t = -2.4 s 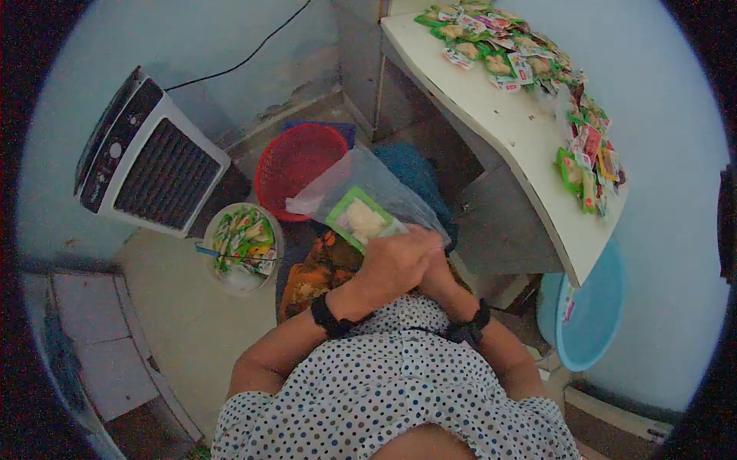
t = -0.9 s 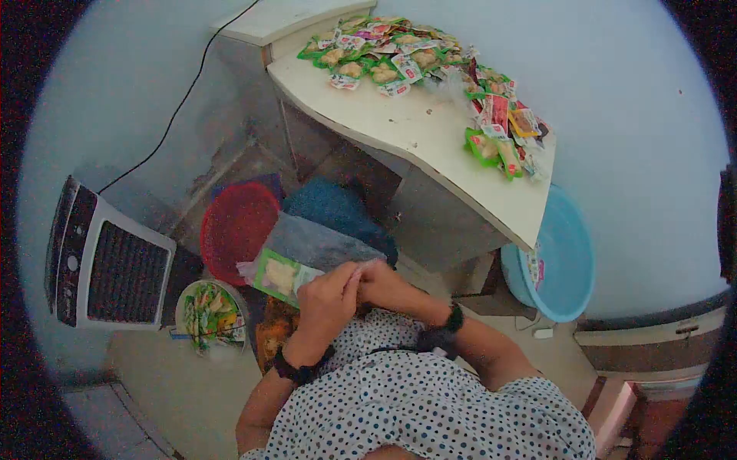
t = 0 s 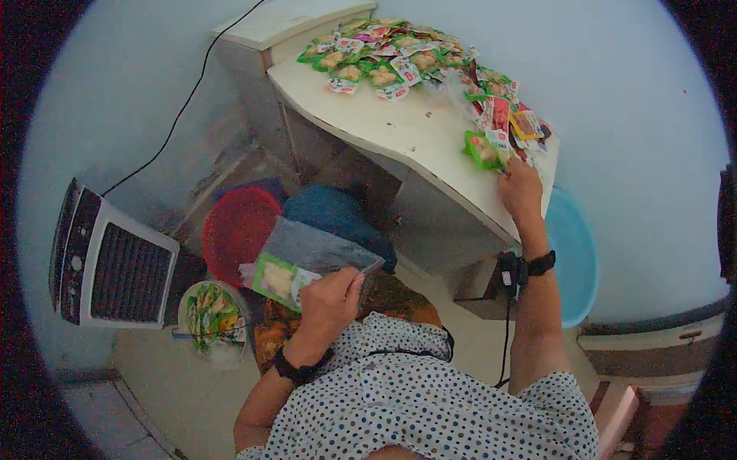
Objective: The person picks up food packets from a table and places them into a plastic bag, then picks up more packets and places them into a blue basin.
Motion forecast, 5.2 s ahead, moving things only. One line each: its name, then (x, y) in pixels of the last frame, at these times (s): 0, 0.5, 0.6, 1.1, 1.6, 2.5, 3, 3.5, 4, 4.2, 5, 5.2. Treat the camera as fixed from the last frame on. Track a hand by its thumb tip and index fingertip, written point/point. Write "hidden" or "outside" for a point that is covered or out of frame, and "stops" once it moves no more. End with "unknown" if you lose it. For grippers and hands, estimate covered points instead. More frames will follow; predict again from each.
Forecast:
green food packet: (507, 158) (495, 175) (494, 174) (497, 173) (511, 188) (359, 276) (315, 255) (309, 252) (307, 249) stops
left hand: (360, 278)/(355, 279) (361, 279)/(356, 279) (360, 278)/(355, 278) (360, 278)/(355, 276) (358, 281)/(354, 277) (370, 277)/(365, 273) (377, 282)/(376, 269) (382, 287)/(380, 266) (382, 289)/(385, 267) (382, 291)/(376, 273) (371, 300)/(361, 301) (372, 299)/(362, 301)
right hand: (504, 175)/(512, 173) (489, 179)/(501, 135) (484, 181)/(493, 135) (489, 181)/(504, 163) (522, 165)/(528, 159) (384, 282)/(372, 273) (355, 262)/(337, 258) (336, 259)/(324, 250) (340, 273)/(339, 266) (334, 270)/(335, 260) (453, 220)/(449, 212) (491, 157)/(498, 138)

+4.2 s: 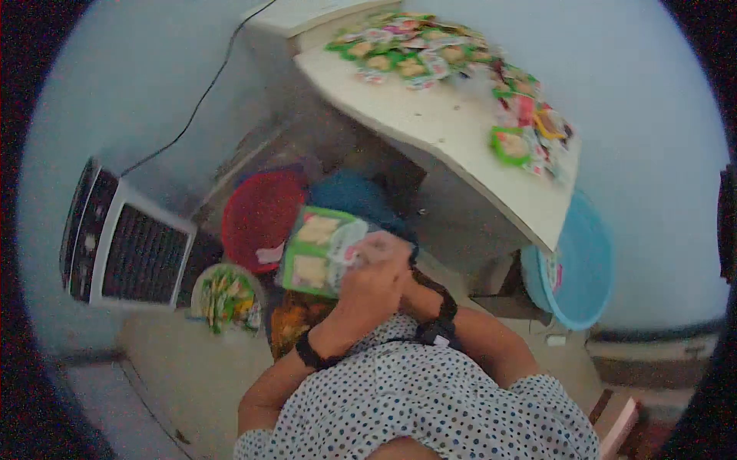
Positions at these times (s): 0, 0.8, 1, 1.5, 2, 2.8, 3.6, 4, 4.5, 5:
clear zip plastic bag: (343, 253) (352, 256) (350, 253) (349, 254) (350, 254) (344, 254) (349, 261) (349, 264) (358, 265) (359, 264)
green food packet: (515, 146) (515, 146) (513, 145) (511, 144) (531, 150) (428, 273) (336, 276) (332, 280) stops
left hand: (407, 280)/(401, 261) (396, 287)/(386, 288) (396, 287)/(386, 288) (398, 284)/(386, 288) (401, 282)/(388, 286) (402, 272)/(395, 269) (418, 295)/(415, 281) (418, 297)/(416, 283) (414, 288)/(403, 288) (412, 286)/(398, 291)
right hand: (358, 257)/(359, 247) (479, 212)/(475, 204) (517, 153)/(524, 135) (517, 152)/(538, 117) (546, 151)/(545, 141) (446, 272)/(435, 259) (385, 292)/(377, 282) (387, 292)/(380, 282) (412, 276)/(405, 272) (534, 176)/(533, 160)

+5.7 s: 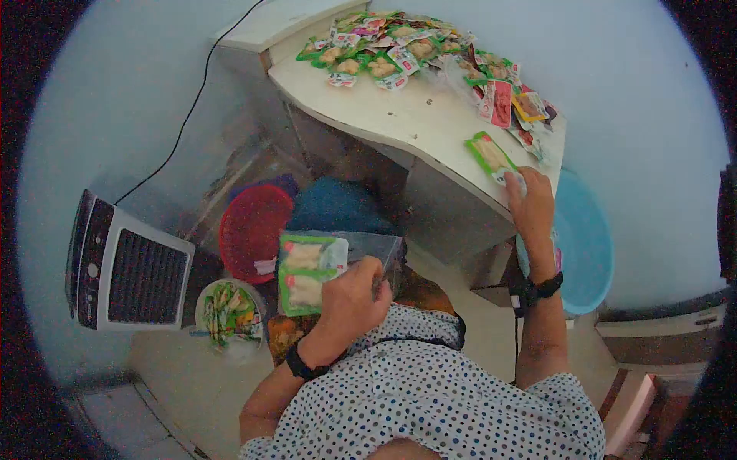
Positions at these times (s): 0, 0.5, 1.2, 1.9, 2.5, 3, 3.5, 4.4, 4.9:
clear zip plastic bag: (340, 269) (339, 269) (336, 268) (331, 271) (335, 268) (349, 269) (355, 271) (290, 335) (283, 356)
green food packet: (494, 159) (492, 155) (485, 206) (369, 265) (311, 255) (312, 244) (325, 244) hidden hidden
left hand: (384, 284)/(379, 271) (380, 276)/(377, 260) (382, 270)/(379, 266) (390, 269)/(388, 262) (398, 282)/(393, 272) (364, 255)/(361, 232) (393, 244)/(389, 226) (241, 321)/(240, 314) (238, 342)/(241, 336)
right hand: (509, 179)/(521, 173) (496, 175)/(519, 168) (511, 204)/(513, 199) (407, 261)/(396, 258) (339, 263)/(331, 249) (364, 261)/(354, 254) (399, 321)/(385, 304) (352, 316)/(351, 309) (347, 337)/(317, 323)

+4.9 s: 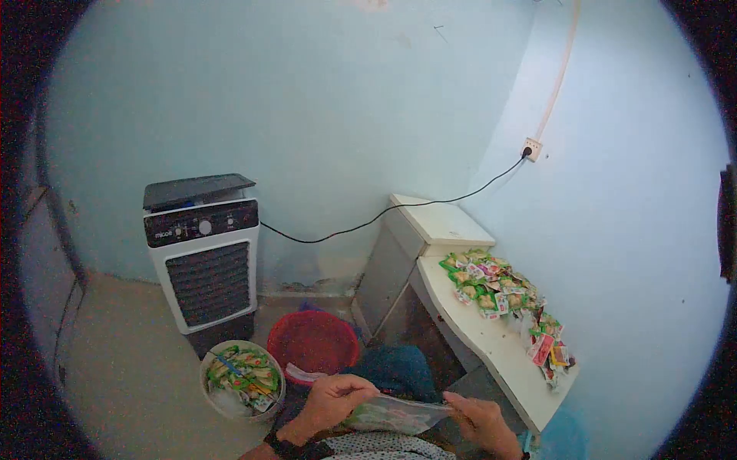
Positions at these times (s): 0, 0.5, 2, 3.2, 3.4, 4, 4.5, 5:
clear zip plastic bag: (398, 414) (426, 413) (465, 430) (444, 423) (454, 427) (462, 427) (459, 426) (418, 418)
left hand: (371, 392)/(373, 390) (375, 383)/(377, 384) (450, 418)/(449, 413) (407, 402)/(402, 392) (439, 417)/(440, 404) (452, 416)/(447, 413) (451, 416)/(445, 413) (422, 399)/(418, 395)
right hand: (449, 416)/(446, 399) (457, 415)/(460, 403) (455, 421)/(452, 415) (459, 418)/(455, 415) (451, 420)/(448, 416) (457, 420)/(452, 415) (452, 423)/(446, 411) (423, 445)/(413, 438)

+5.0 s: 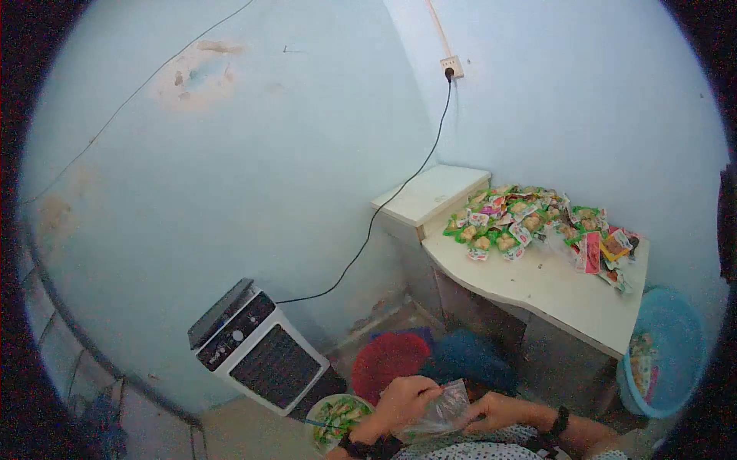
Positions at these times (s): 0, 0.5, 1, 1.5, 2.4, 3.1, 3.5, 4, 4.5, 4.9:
clear zip plastic bag: (438, 415) (445, 427) (449, 403) (463, 397) (676, 336) (654, 352) stops
green food packet: hidden hidden (433, 405) (452, 396) hidden hidden hidden hidden hidden hidden
green food packet: hidden hidden (466, 400) (485, 397) hidden hidden hidden hidden hidden hidden
clear zip plastic bag: (556, 245) (556, 245) (556, 245) (556, 245) (556, 245) (556, 245) (553, 247) (557, 230) (445, 358) (449, 365)
left hand: (439, 394)/(437, 390) (447, 415)/(445, 413) (432, 416)/(435, 405) (433, 411)/(431, 400) (453, 393)/(455, 390) (462, 384)/(466, 381) (451, 394)/(454, 389) (456, 389)/(459, 375) (417, 376)/(423, 367) (412, 381)/(410, 362)
right hand: (466, 435)/(459, 429) (470, 426)/(461, 408) (470, 394)/(466, 390) (500, 402)/(494, 393) (669, 356)/(672, 352) (615, 270)/(614, 260) (556, 266)/(560, 257) (574, 238)/(572, 231) (476, 374)/(471, 350) (489, 381)/(485, 349)

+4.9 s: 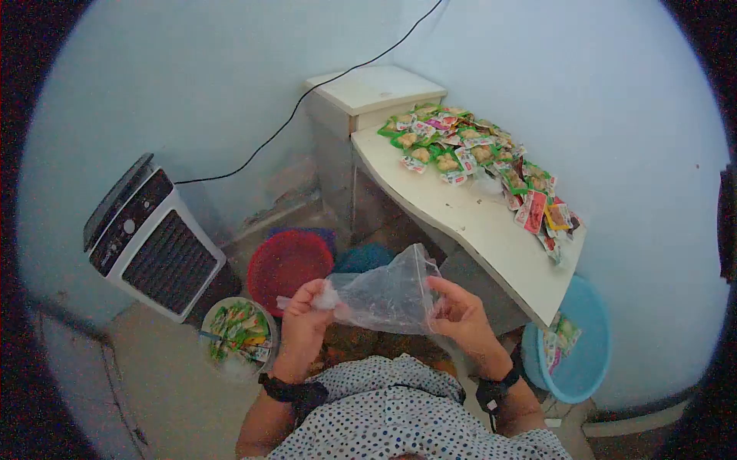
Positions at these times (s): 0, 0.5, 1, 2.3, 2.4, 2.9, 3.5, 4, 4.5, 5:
clear zip plastic bag: (382, 296) (381, 296) (369, 298) (366, 305) (363, 304) (354, 294) (362, 294) (354, 288) (350, 282) (329, 285)
left hand: (332, 308)/(330, 283) (331, 304)/(336, 292) (313, 295)/(324, 290) (304, 317)/(302, 318) (293, 319)/(293, 320) (388, 319)/(372, 306) (377, 316)/(377, 305) (377, 310)/(377, 304) (350, 290)/(349, 283) (349, 297)/(348, 292)
right hand: (428, 324)/(426, 283) (423, 330)/(428, 273) (421, 327)/(430, 274) (411, 337)/(410, 300) (407, 338)/(405, 302) (379, 334)/(392, 291) (389, 335)/(385, 327) (389, 329)/(386, 322) (420, 256)/(421, 250) (393, 321)/(394, 298)

